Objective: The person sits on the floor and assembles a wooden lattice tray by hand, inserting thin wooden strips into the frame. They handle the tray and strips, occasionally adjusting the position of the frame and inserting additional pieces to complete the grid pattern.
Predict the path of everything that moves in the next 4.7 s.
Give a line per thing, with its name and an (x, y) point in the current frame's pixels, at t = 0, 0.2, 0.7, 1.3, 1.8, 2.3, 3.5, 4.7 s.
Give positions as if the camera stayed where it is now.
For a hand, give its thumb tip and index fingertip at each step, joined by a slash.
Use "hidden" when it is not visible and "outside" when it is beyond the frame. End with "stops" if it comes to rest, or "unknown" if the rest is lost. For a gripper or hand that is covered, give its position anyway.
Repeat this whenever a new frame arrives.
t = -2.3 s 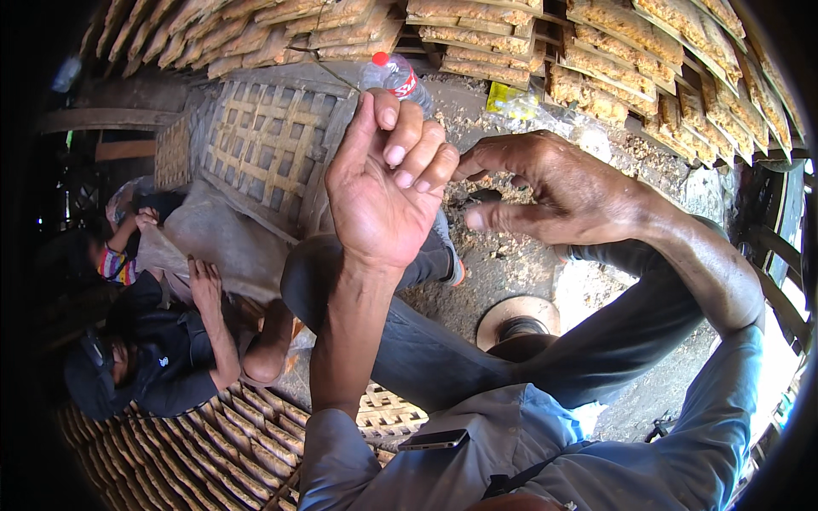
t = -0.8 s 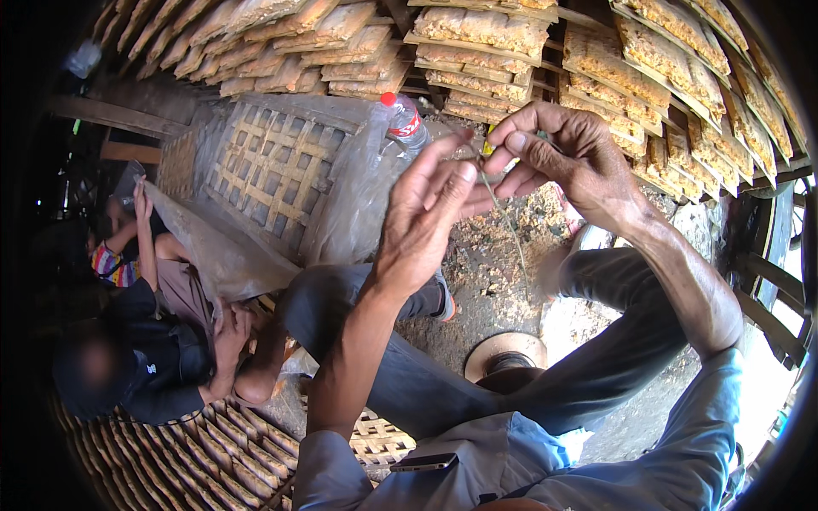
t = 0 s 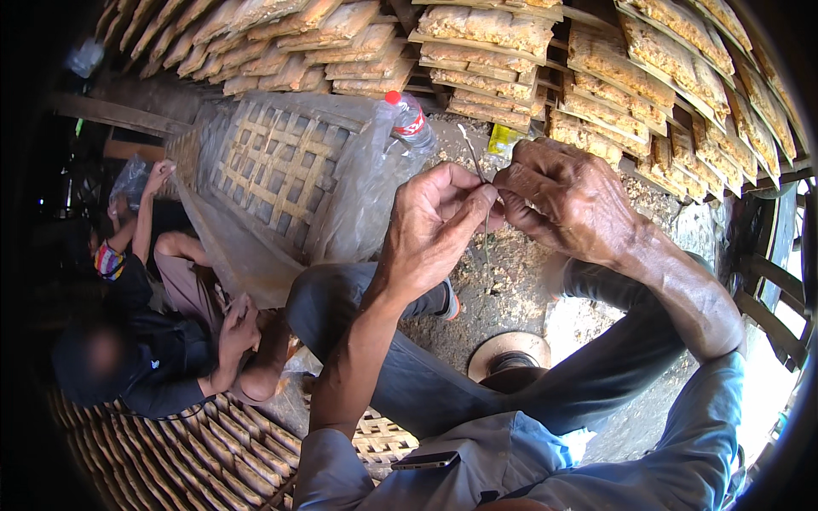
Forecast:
thin stick with pale tip and green end: (486, 198) (490, 197) (501, 196) (507, 204) (481, 178) (397, 151) (402, 161) hidden
left hand: (491, 191)/(486, 194) (497, 202)/(491, 206) (508, 206)/(510, 204) (508, 209)/(496, 207) (480, 177)/(472, 175) (341, 141)/(344, 137) (335, 142)/(338, 137) (428, 144)/(426, 145)
right hand: (513, 208)/(512, 191) (520, 216)/(515, 191) (530, 176)/(521, 159) (517, 154)/(514, 165) (510, 195)/(509, 183) (539, 184)/(529, 183) (541, 187)/(515, 192) (542, 182)/(527, 159)

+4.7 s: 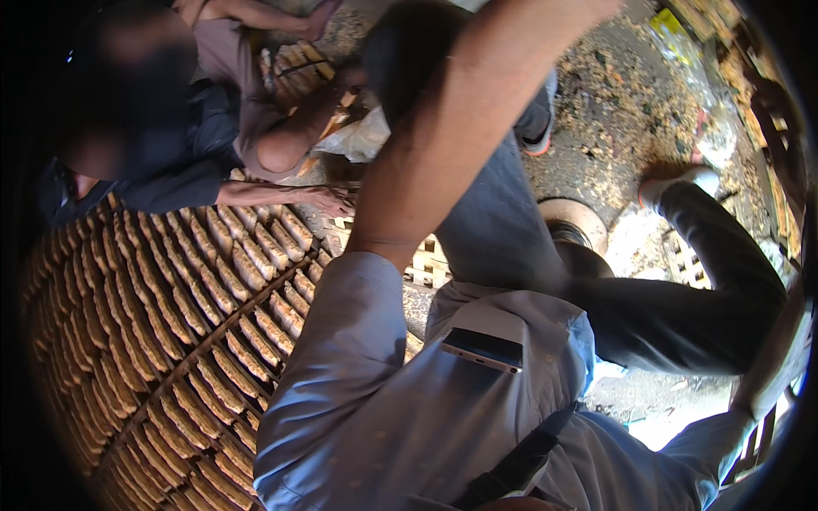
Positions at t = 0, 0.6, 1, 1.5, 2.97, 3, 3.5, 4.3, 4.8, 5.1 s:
thin stick with pale tip and green end: hidden hidden (743, 59) outside hidden hidden hidden hidden hidden hidden
woven bamboo lattice tray: (685, 259) (685, 259) (685, 259) (685, 259) (685, 259) (685, 259) (692, 311) hidden (698, 93) (710, 98)
right hand: (762, 111)/(751, 78) (779, 119)/(761, 79) unknown

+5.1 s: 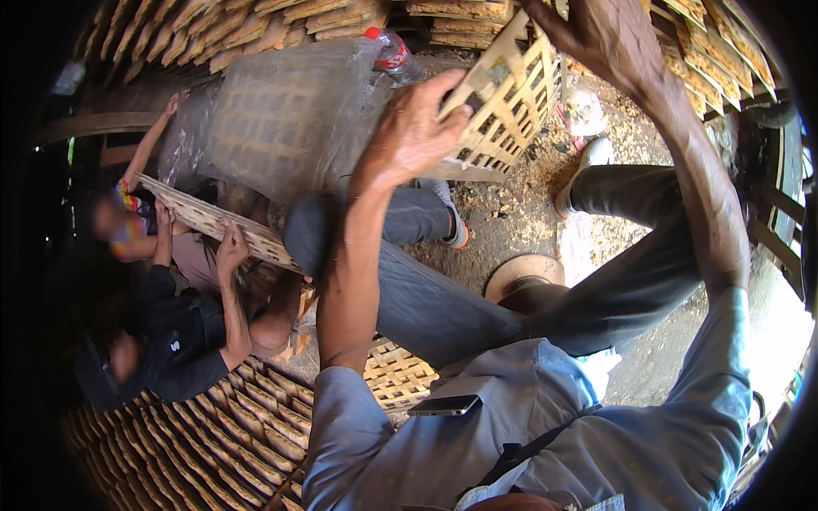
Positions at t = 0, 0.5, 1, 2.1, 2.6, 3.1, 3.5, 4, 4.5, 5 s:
thin stick with pale tip and green end: hidden (323, 73) hidden (443, 139) (422, 144) (448, 149) (447, 149) (445, 150) (454, 152) hidden
woven bamboo lattice tray: (501, 109) (501, 111) (491, 121) (447, 116) (454, 104) (477, 97) (466, 102) (465, 100) (463, 104) (453, 110)
left hand: (468, 112)/(470, 77) (305, 36)/(342, 9) (464, 38)/(475, 32) (456, 45)/(466, 50) (461, 40)/(472, 52) (463, 32)/(472, 38) (445, 30)/(455, 40) (440, 27)/(452, 38) (424, 15)/(430, 24) (420, 18)/(420, 28)
right hand: (530, 0)/outside (491, 52)/(488, 38) (471, 51)/(477, 36) (469, 138)/(459, 130) (451, 151)/(443, 143) (467, 156)/(463, 153) (473, 156)/(472, 157) (473, 157)/(470, 157) (476, 158)/(474, 158) (486, 152)/(490, 157)

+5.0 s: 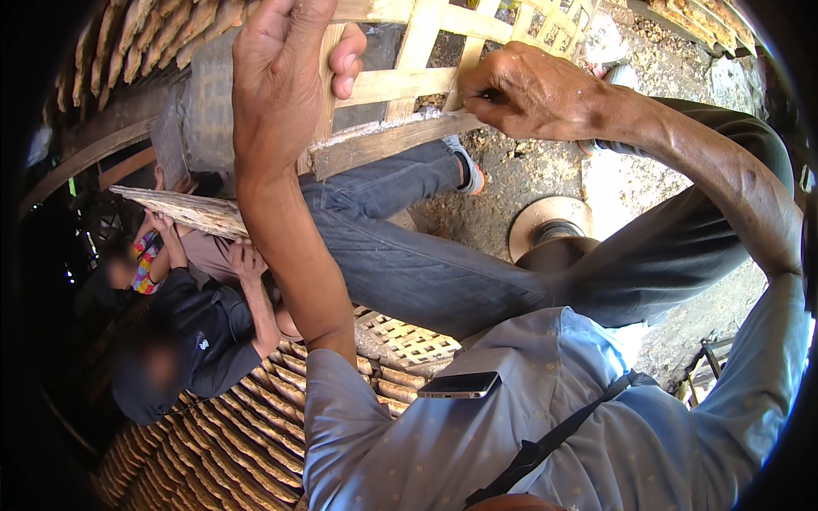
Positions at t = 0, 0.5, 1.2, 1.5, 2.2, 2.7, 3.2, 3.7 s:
thin stick with pale tip and green end: hidden hidden hidden hidden (392, 59) (360, 15) (371, 41) (381, 64)
woven bamboo lattice tray: (435, 51) (442, 35) outside outside outside outside outside outside
left hand: outside (345, 8)/(358, 25) (134, 48)/outside (129, 57)/outside (135, 31)/outside (142, 34)/outside (122, 47)/outside (135, 40)/outside

